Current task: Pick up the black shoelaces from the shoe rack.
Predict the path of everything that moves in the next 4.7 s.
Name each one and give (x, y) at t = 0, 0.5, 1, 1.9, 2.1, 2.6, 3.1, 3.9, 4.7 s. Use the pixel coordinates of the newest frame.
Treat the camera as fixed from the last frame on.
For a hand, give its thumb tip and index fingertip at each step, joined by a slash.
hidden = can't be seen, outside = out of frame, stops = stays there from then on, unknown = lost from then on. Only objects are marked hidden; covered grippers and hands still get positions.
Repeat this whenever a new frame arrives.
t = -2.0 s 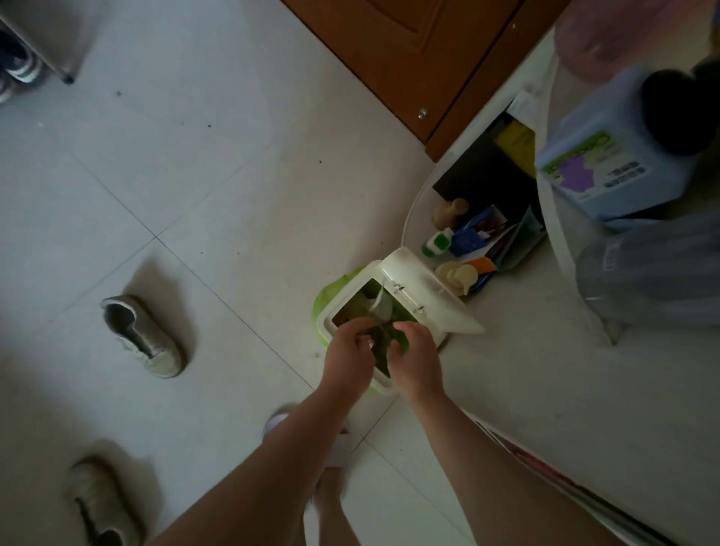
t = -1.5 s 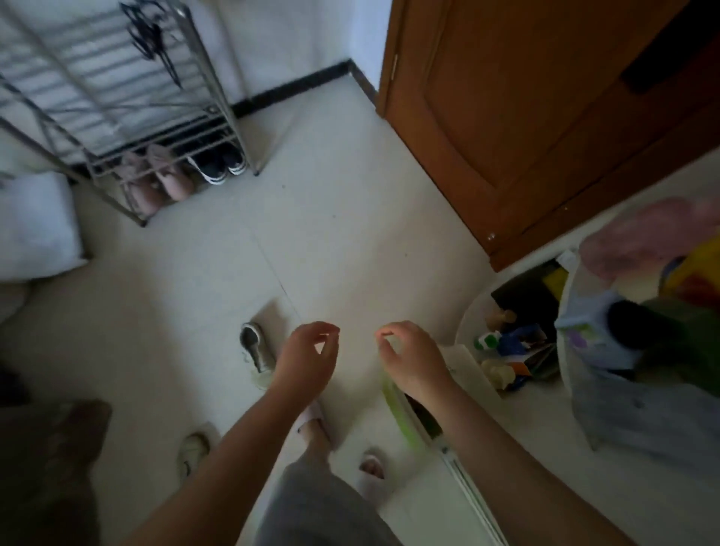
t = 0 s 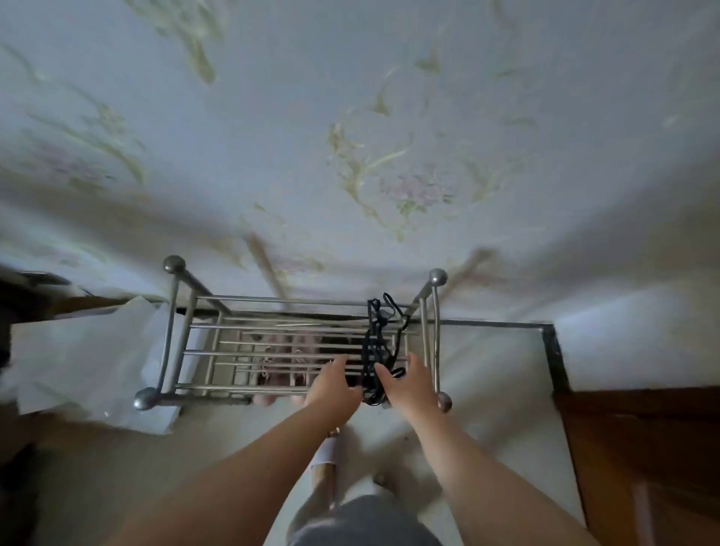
black shoelace: (380, 343) (377, 336) (382, 336) outside outside outside hidden hidden hidden
black shoelace: (375, 347) (374, 337) (379, 332) outside outside outside hidden hidden hidden
left hand: (358, 385)/(346, 353) (353, 359)/(336, 332) (373, 326)/(392, 352) outside outside unknown
right hand: (376, 364)/(404, 354) (366, 344)/(370, 350) (372, 333)/(366, 335) outside outside outside unknown

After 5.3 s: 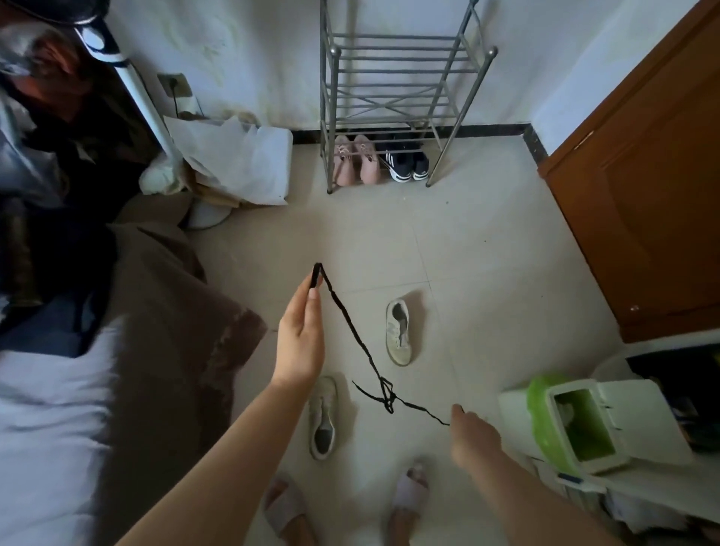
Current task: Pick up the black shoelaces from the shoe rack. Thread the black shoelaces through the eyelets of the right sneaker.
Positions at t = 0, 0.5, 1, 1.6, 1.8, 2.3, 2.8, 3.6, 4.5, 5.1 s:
black shoelace: (394, 397) (391, 393) (360, 343) (351, 344) (357, 353) (380, 296) (383, 294) (379, 299) (358, 325) (360, 331)
black shoelace: (343, 315) (335, 334) (317, 363) (305, 357) (311, 369) (301, 327) stops
off-white sneaker: (398, 331) (398, 331) (398, 331) (398, 331) (398, 331) (398, 331) (398, 331) (398, 331) (390, 370) (383, 401)
left hand: (316, 289)/(319, 266) (307, 316)/(314, 302) (290, 344)/(303, 343) (333, 342)/(332, 329) (319, 338)/(321, 336) (290, 315)/(293, 312) (284, 329)/(286, 324) (347, 328)/(350, 333) (357, 333)/(360, 330) (368, 354)/(370, 351)
right hand: (462, 432)/(456, 408) (404, 372)/(399, 375) (382, 323)/(381, 331) (352, 348)/(359, 336) (360, 346)/(360, 347) (393, 293)/(391, 290) (394, 286)/(392, 285) (384, 292)/(381, 289) (387, 352)/(385, 345) (388, 386)/(390, 387)

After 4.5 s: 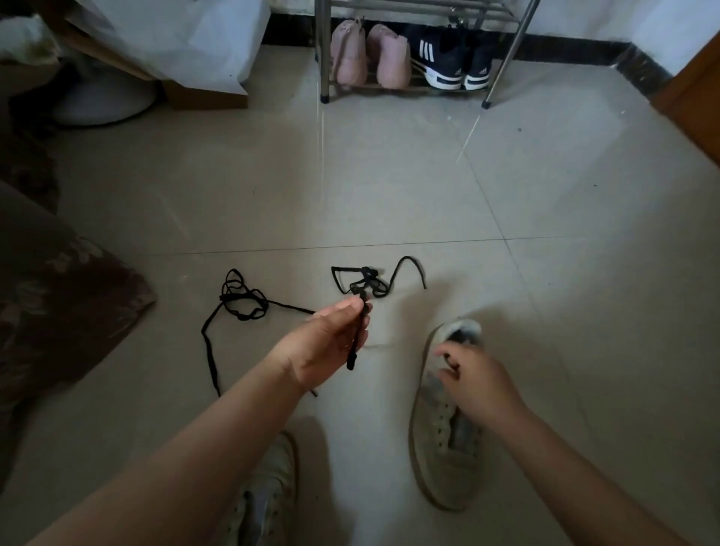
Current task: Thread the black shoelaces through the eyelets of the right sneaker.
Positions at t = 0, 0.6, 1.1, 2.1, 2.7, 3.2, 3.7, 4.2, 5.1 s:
black shoelace: (366, 284) (371, 299) (367, 304) (371, 314) (370, 318) (371, 321) (374, 332) (398, 333) (406, 339)
off-white sneaker: (447, 417) (431, 516) (437, 467) (481, 462) (482, 512) (482, 512) (482, 512) (482, 512) (409, 539)
left hand: (363, 304)/(371, 298) (390, 364)/(396, 358) (380, 369)/(384, 351) (395, 397)/(404, 382) (391, 385)/(396, 377) (406, 394)/(409, 380) (396, 387)/(410, 388) (375, 364)/(375, 391) (387, 409)/(396, 416)
right hand: (437, 366)/(432, 350) (444, 465)/(450, 469) (461, 473)/(456, 480) (524, 489)/(542, 521) (409, 390)/(399, 379) (416, 390)/(410, 386) (427, 387)/(425, 384) (507, 313)/(507, 315) (396, 467)/(417, 434)

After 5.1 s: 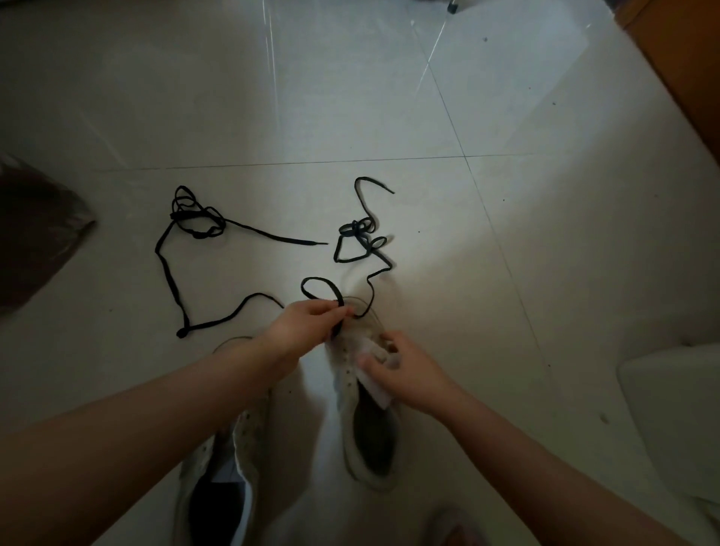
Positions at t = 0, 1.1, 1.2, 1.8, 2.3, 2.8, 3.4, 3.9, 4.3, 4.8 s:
black shoelace: (363, 242) (349, 248) (349, 248) (341, 250) (346, 251) stops
off-white sneaker: (367, 394) (334, 425) (334, 425) (333, 425) (336, 386) (343, 385) (338, 386) (342, 384) (341, 385) (337, 382)
left hand: (348, 308)/(356, 312) (301, 318)/(294, 322) (295, 330)/(274, 329) (359, 456)/(332, 389) (319, 393)/(337, 352) (328, 351)/(328, 346) (306, 335)/(309, 334) (308, 322)/(312, 325) (310, 318)/(311, 324) (314, 321)/(314, 320)
right hand: (357, 355)/(376, 331) (307, 334)/(310, 328) (313, 343)/(309, 340) (359, 464)/(334, 370) (370, 393)/(350, 343) (362, 392)/(352, 363) (338, 374)/(335, 350) (332, 338)/(329, 333) (329, 338)/(323, 329) (327, 338)/(323, 333)

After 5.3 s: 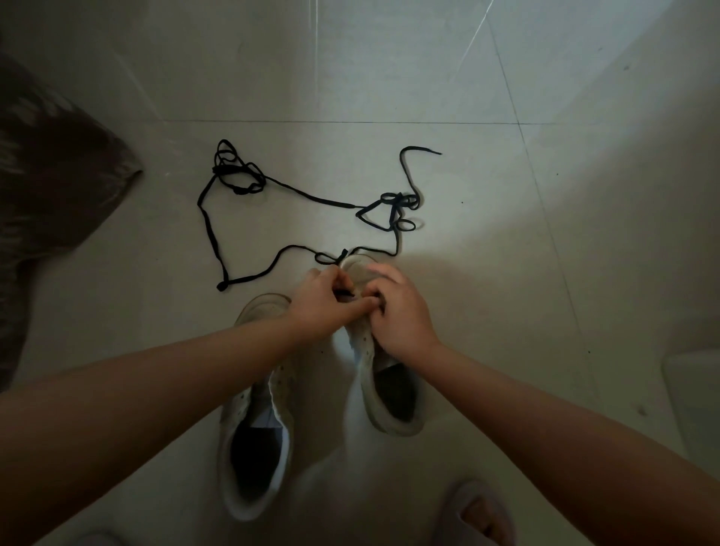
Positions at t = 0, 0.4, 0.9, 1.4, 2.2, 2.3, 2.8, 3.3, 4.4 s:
black shoelace: (394, 214) (396, 214) (397, 214) (396, 213) (394, 213) (395, 212) (387, 227) (408, 231) (397, 236)
off-white sneaker: (379, 346) (387, 353) (372, 361) (369, 358) (362, 354) stops
left hand: (374, 300)/(352, 290) (364, 306)/(348, 290) (379, 309)/(371, 291) (377, 302)/(364, 286) (372, 298)/(373, 296) (365, 312)/(375, 306) (344, 239)/(341, 220) (408, 254)/(411, 213) (369, 284)/(358, 292)
right hand: (372, 301)/(365, 298) (369, 306)/(370, 304) (395, 281)/(391, 284) (382, 322)/(394, 324) (399, 190)/(406, 213) (409, 173)/(418, 186) (403, 183)/(392, 192) (409, 235)/(404, 245) (406, 272)/(406, 269)

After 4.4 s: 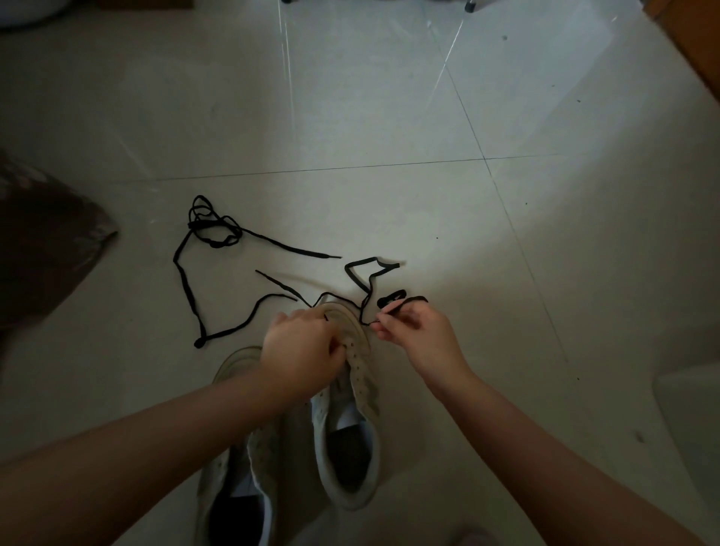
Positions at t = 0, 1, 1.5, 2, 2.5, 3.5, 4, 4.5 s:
black shoelace: (371, 281) (370, 289) (366, 281) (365, 283) (370, 278) (382, 271) (379, 284) (382, 273)
off-white sneaker: (345, 405) (345, 403) (341, 381) (348, 377) (349, 372) (368, 361) (362, 357) (359, 359)
left hand: (346, 332)/(337, 340) (350, 339)/(348, 344) (347, 334)/(338, 349) (339, 321)/(340, 325) (338, 314)/(340, 318) (335, 337)/(335, 349) (269, 376)/(249, 388) (355, 308)/(361, 288)
right hand: (383, 317)/(382, 314) (356, 338)/(353, 334) (355, 322)/(350, 318) (343, 320)/(349, 323) (345, 320)/(360, 307) (372, 316)/(390, 298) (379, 311)/(391, 298) (369, 311)/(386, 306)

